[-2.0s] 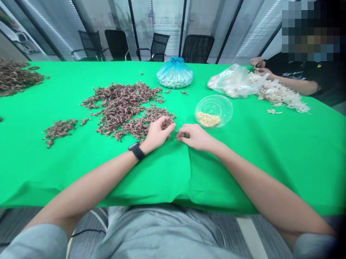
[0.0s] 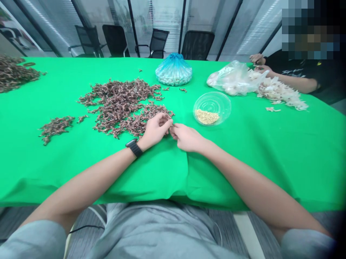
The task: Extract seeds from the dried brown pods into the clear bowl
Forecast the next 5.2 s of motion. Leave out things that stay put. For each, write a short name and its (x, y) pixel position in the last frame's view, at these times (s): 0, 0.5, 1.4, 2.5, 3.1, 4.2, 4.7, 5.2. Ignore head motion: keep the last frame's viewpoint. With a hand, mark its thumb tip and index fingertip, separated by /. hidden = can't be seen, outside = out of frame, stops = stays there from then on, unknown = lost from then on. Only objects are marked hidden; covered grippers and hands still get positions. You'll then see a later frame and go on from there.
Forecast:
dried brown pod: (167, 122) (175, 126) stops
left hand: (174, 121)/(170, 122) (177, 118)/(173, 125) (174, 116)/(173, 124) (175, 123)/(174, 126) (174, 127)/(173, 129) (174, 130)/(175, 128) (178, 129)/(174, 134) (176, 129)/(173, 134)
right hand: (178, 139)/(174, 139) (181, 125)/(181, 126) (181, 124)/(179, 125) (176, 125)/(176, 127) stops

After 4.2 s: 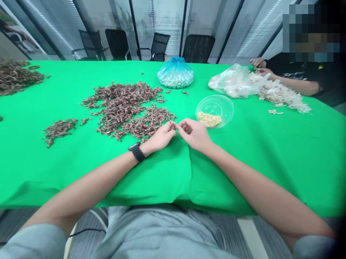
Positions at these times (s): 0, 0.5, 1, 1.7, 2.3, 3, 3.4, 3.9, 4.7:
left hand: (177, 132)/(178, 130) (181, 131)/(177, 136) (179, 131)/(176, 136) (177, 134)/(176, 137) (179, 137)/(179, 138) (181, 136)/(180, 137) (180, 137)/(180, 138) stops

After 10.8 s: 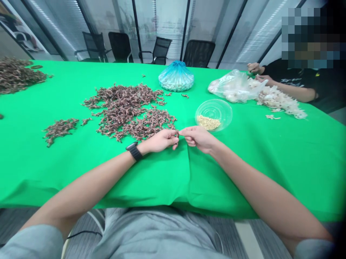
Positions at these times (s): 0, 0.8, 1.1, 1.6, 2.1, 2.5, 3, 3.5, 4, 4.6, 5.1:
left hand: (184, 143)/(177, 144) (182, 138)/(176, 141) (182, 137)/(176, 140) (182, 137)/(180, 133) (179, 133)/(177, 130) (178, 134)/(178, 129) (181, 132)/(178, 130) (180, 134)/(178, 130) (180, 135)/(178, 129) (182, 134)/(178, 132) (178, 136)/(179, 129)
right hand: (177, 134)/(183, 137) (181, 134)/(176, 133) (181, 133)/(178, 134) (178, 131)/(180, 134) (179, 128)/(181, 129) (180, 130)/(182, 131) (180, 130)/(182, 130) (179, 128)/(182, 129) (178, 128)/(181, 130) stops

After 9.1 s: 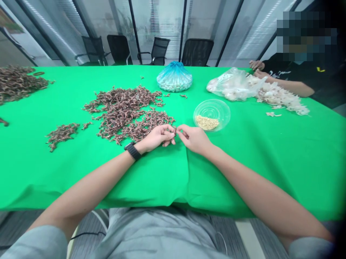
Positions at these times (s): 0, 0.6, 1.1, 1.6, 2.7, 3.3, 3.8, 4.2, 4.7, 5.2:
right hand: (178, 134)/(177, 133) (179, 135)/(181, 139) (179, 135)/(182, 141) (180, 136)/(183, 141) (178, 139)/(182, 142) (180, 136)/(182, 141) (179, 135)/(181, 136) (178, 136)/(181, 140) (180, 136)/(183, 144) (179, 135)/(182, 139)

